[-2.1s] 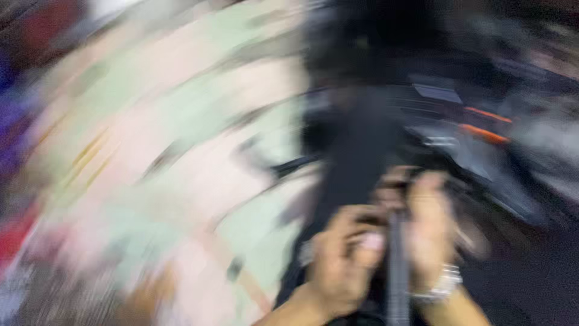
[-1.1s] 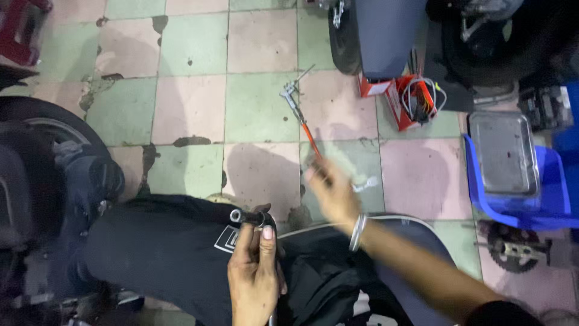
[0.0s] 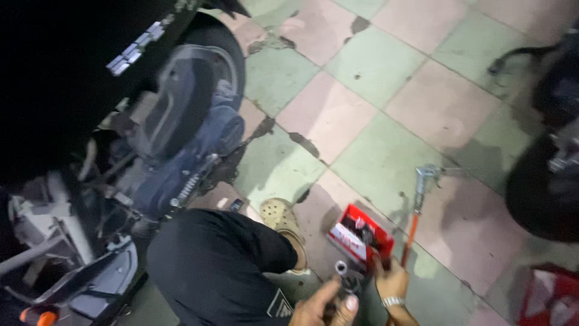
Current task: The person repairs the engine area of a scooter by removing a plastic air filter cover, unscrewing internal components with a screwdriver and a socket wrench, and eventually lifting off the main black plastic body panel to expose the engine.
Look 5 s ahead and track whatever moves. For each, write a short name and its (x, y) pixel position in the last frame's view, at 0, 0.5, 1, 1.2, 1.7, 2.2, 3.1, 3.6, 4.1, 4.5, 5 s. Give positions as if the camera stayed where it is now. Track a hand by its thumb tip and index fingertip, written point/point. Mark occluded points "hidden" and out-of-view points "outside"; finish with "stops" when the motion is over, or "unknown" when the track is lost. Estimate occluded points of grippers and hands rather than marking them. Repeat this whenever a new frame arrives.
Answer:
black L-shaped socket wrench: (348, 284) (281, 257) outside outside outside outside outside outside outside outside outside
small red cardboard parts box: (360, 237) (311, 35) (107, 115) hidden hidden hidden hidden hidden hidden hidden hidden
left hand: (353, 301)/(341, 273) (290, 268)/(291, 249) outside outside outside outside outside outside outside outside outside
right hand: (375, 257)/(382, 264) (308, 102)/(328, 88) outside outside (4, 312)/(6, 325) outside outside outside outside outside outside

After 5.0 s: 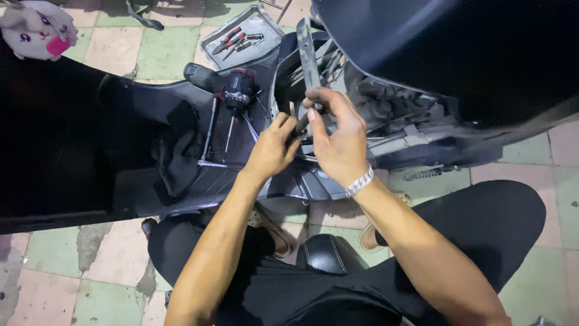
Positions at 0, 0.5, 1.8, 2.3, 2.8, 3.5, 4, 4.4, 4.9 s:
black L-shaped socket wrench: (302, 122) (310, 126) (319, 117) (309, 114) (301, 112) (328, 95) (305, 86) (304, 85) (306, 77)
left hand: (300, 139)/(297, 127) (301, 152)/(294, 139) (306, 152)/(303, 138) (290, 139)/(295, 131) (315, 114)/(323, 109) (329, 100)/(333, 98) (331, 84)/(334, 84) stops
right hand: (313, 110)/(311, 91) (316, 115)/(316, 105) (322, 93)/(329, 87) (309, 89)/(319, 83) (298, 85)/(304, 76) (340, 67)/(339, 67) (297, 65)/(303, 59) (290, 67)/(294, 60) (298, 47)/(302, 40)

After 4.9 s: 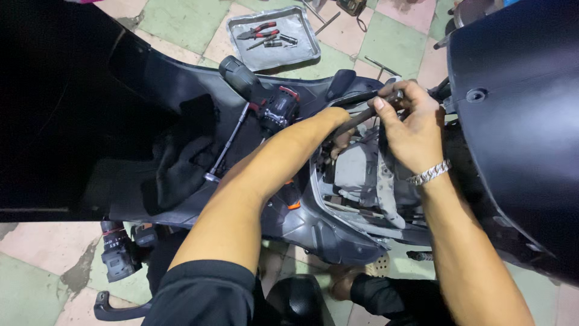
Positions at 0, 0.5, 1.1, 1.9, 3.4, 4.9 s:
black L-shaped socket wrench: (355, 120) (352, 112) (342, 108) (348, 120) (344, 145) (183, 174)
left hand: (370, 132)/(369, 134) (368, 130)/(365, 132) (356, 92)/(358, 100) (336, 138)/(331, 127) (327, 157)/(332, 142) (274, 196)/(274, 183)
right hand: (377, 101)/(382, 95) (372, 92)/(380, 84) (358, 80)/(365, 66) (360, 105)/(367, 96) (325, 227)/(342, 200) (326, 256)/(325, 239)

